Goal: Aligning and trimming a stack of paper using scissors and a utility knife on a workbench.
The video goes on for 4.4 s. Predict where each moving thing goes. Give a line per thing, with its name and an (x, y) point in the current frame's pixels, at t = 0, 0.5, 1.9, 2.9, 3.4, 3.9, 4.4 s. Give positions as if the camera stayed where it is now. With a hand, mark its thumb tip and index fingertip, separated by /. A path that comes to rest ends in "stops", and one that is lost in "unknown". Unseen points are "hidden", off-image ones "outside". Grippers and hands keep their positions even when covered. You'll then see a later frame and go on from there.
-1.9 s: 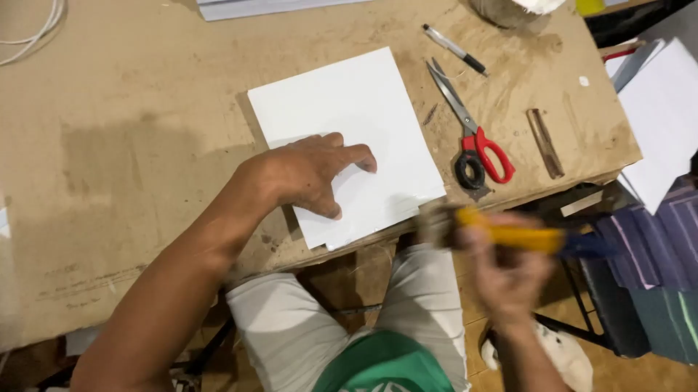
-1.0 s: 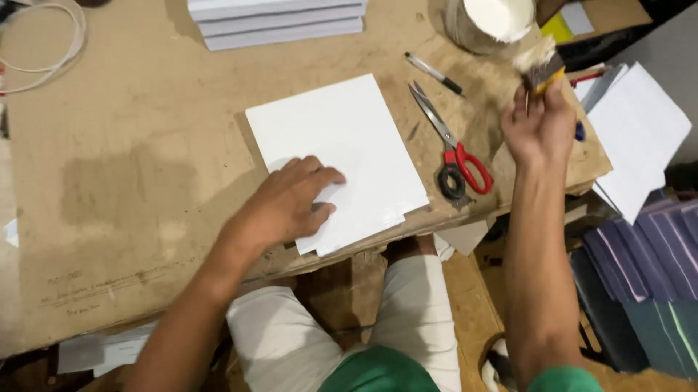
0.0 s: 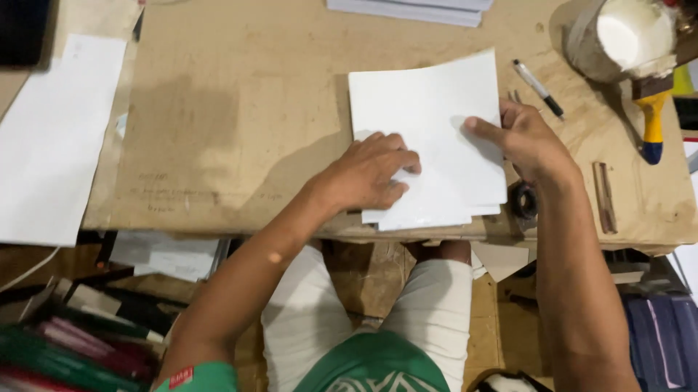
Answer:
white paper sheet: (428, 136) (556, 75) (692, 100) (461, 134) (443, 142) (434, 144) (430, 149)
left hand: (400, 187)/(413, 176) (368, 150)/(337, 128) (572, 139)/(668, 108) (369, 235)/(359, 185) (394, 234)/(384, 202) (394, 228)/(384, 200) (392, 227)/(386, 201)
right hand: (467, 124)/(467, 116) (562, 113)/(554, 116) (663, 149)/outside (499, 164)/(497, 153) (486, 168)/(485, 158) (481, 163)/(480, 161) (485, 165)/(487, 152)

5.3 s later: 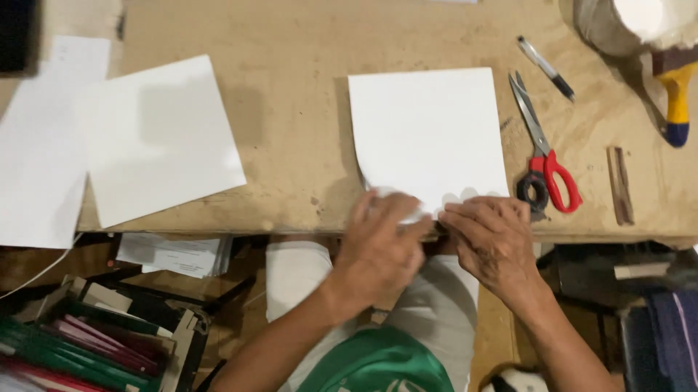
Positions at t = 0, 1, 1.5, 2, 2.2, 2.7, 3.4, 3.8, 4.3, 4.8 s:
flat brown wooden stick: (619, 185) (619, 185) (619, 185) (619, 185) (619, 185) (629, 182) (396, 224) (411, 224) (396, 218) (446, 221)
left hand: (413, 243)/(429, 225) (368, 142)/(325, 108) (357, 91)/(337, 77) (383, 228)/(386, 225) (389, 227)/(386, 226) (379, 221)/(392, 227) (368, 223)/(378, 181) (367, 225)/(381, 181) (380, 229)/(381, 178) (377, 230)/(378, 179)
right hand: (449, 223)/(439, 218) (439, 229)/(441, 219) (441, 227)/(440, 220) (403, 230)/(394, 221) (452, 230)/(437, 222) (629, 198)/(650, 181) (405, 260)/(401, 225) (416, 259)/(414, 231) (405, 257)/(399, 226) (445, 259)/(448, 220)

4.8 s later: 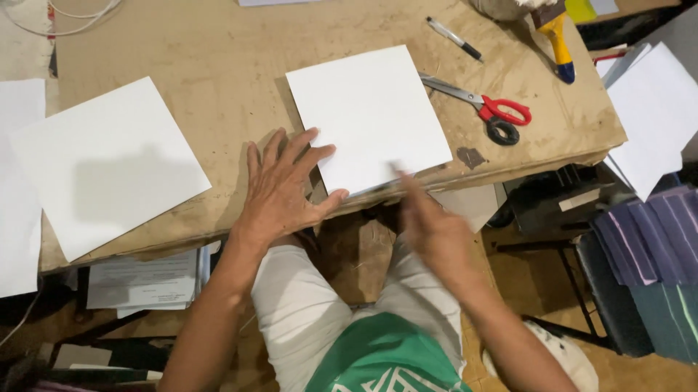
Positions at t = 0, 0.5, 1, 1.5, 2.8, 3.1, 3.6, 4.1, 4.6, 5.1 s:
red and black handled scissors: (481, 102) (481, 102) (481, 102) (481, 102) (485, 102) (508, 111) (525, 140) (534, 148) (485, 261) (442, 309)
black and clear pen: (455, 38) (455, 38) (453, 24) (378, 86) (463, 64) stops
flat brown wooden stick: (399, 175) (477, 141) (537, 113) stops
white paper sheet: (369, 119) (369, 119) (345, 112) (338, 113) (360, 125) (360, 127) (354, 104) (419, 15) (293, 184) (308, 202)
paper stack with light blue cover: hidden hidden hidden hidden (374, 193) (369, 193) (361, 169) (404, 114) (363, 196) (374, 195)
left hand: (342, 197)/(332, 152) (350, 189)/(369, 181) (321, 187)/(319, 158) (346, 198)/(330, 167) (385, 218)/(381, 151) (355, 206)/(366, 153) (354, 155)/(383, 132) (377, 75)/(337, 22) (337, 232)/(308, 220) (400, 242)/(389, 235)
right hand: (408, 211)/(400, 172) (527, 85)/(537, 77) (417, 47)/(416, 45) (351, 99)/(342, 100) (514, 127)/(508, 109) (517, 147)/(518, 129) (528, 176)/(537, 161) (519, 182)/(533, 177) (470, 292)/(469, 279) (448, 351)/(428, 346)

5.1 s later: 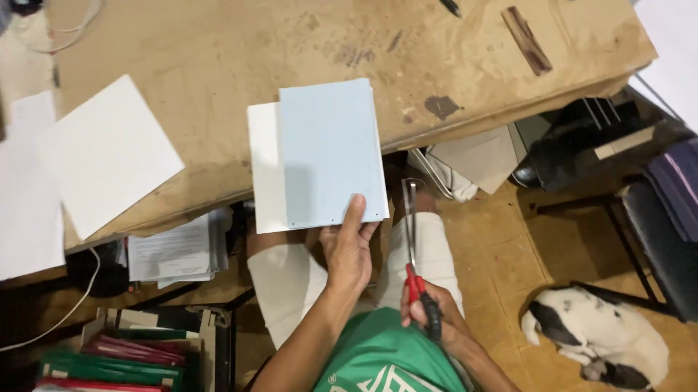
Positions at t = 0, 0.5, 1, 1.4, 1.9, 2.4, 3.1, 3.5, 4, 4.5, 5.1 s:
red and black handled scissors: (412, 267) (389, 257) (389, 254) (388, 256) (393, 256) (389, 248) (392, 260) (382, 243) (387, 270) (385, 268) (386, 258)
white paper sheet: (266, 168) (268, 164) (269, 163) (270, 166) (271, 166) (269, 192) (268, 196) (269, 206) stops
paper stack with light blue cover: (330, 155) (333, 150) (332, 149) (333, 152) (334, 153) (333, 180) (333, 185) (333, 203) stops
left hand: (359, 200)/(355, 194) (362, 204)/(364, 214) (362, 204)/(361, 217) (361, 207)/(361, 220) (320, 202)/(337, 203) (323, 231)/(337, 256) (325, 238)/(337, 256) (317, 256)/(336, 263) (326, 253)/(342, 259) (323, 253)/(339, 257) (322, 255)/(346, 267)
right hand: (414, 308)/(404, 304) (384, 290)/(382, 295) (383, 284)/(382, 288) (380, 289)/(386, 293) (387, 293)/(394, 300) (382, 282)/(386, 285) (387, 296)/(392, 305) (365, 286)/(370, 277) (373, 300)/(381, 305) (368, 298)/(385, 311) (368, 288)/(376, 291)

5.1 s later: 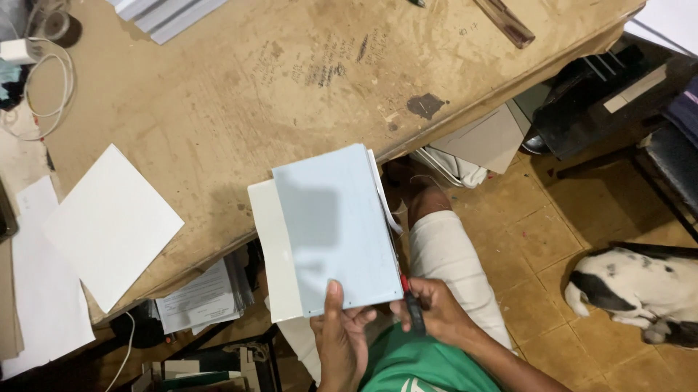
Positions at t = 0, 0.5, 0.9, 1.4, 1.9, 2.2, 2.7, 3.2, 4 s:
red and black handled scissors: (401, 272) (396, 262) (396, 257) (406, 252) (403, 272) (402, 270) (410, 287) (408, 285) (404, 271)
white paper sheet: (274, 250) (273, 254) (273, 258) (274, 257) (278, 262) stops
paper stack with light blue cover: (337, 230) (335, 236) (340, 246) stops
left hand: (335, 286)/(362, 292) (330, 289)/(341, 281) (331, 300)/(324, 278) (328, 300)/(314, 277) (339, 302)/(358, 301) (340, 302)/(354, 299) (343, 300)/(353, 289) (340, 298)/(329, 278) (341, 300)/(334, 284)
right hand: (390, 307)/(399, 308) (395, 307)/(400, 304) (394, 294)/(399, 298) (391, 287)/(404, 293) (398, 317)/(400, 312) (398, 311)/(406, 311) (401, 323)/(410, 329) (398, 319)/(417, 333) (406, 308)/(410, 315)

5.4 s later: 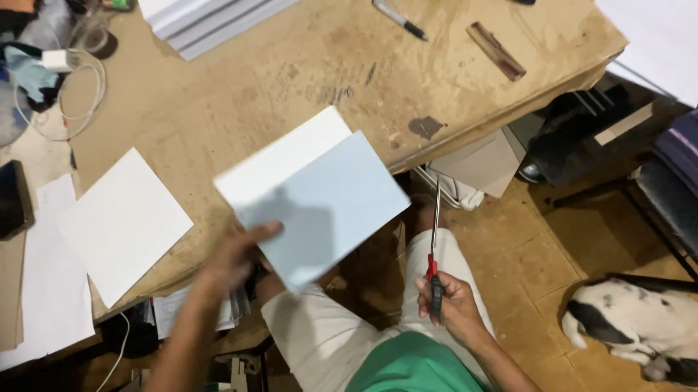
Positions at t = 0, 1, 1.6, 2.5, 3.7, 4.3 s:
red and black handled scissors: (433, 256) (418, 276) (403, 272) (399, 273) (407, 277) (406, 283)
white paper sheet: (281, 156) (289, 138) (309, 145) (310, 147) (311, 148) (311, 155)
paper stack with light blue cover: (324, 210) (297, 190) (314, 201) (317, 205) (317, 205) (320, 215)
left hand: (278, 230)/(278, 207) (344, 217)/(345, 220) (362, 229)/(366, 237) (364, 232)/(369, 242) (345, 234)/(349, 249) (349, 244)/(356, 254)
right hand: (418, 282)/(424, 294) (420, 314)/(422, 323) (403, 301)/(406, 320) (390, 303)/(403, 312) (409, 311)/(410, 324) (399, 312)/(406, 320)

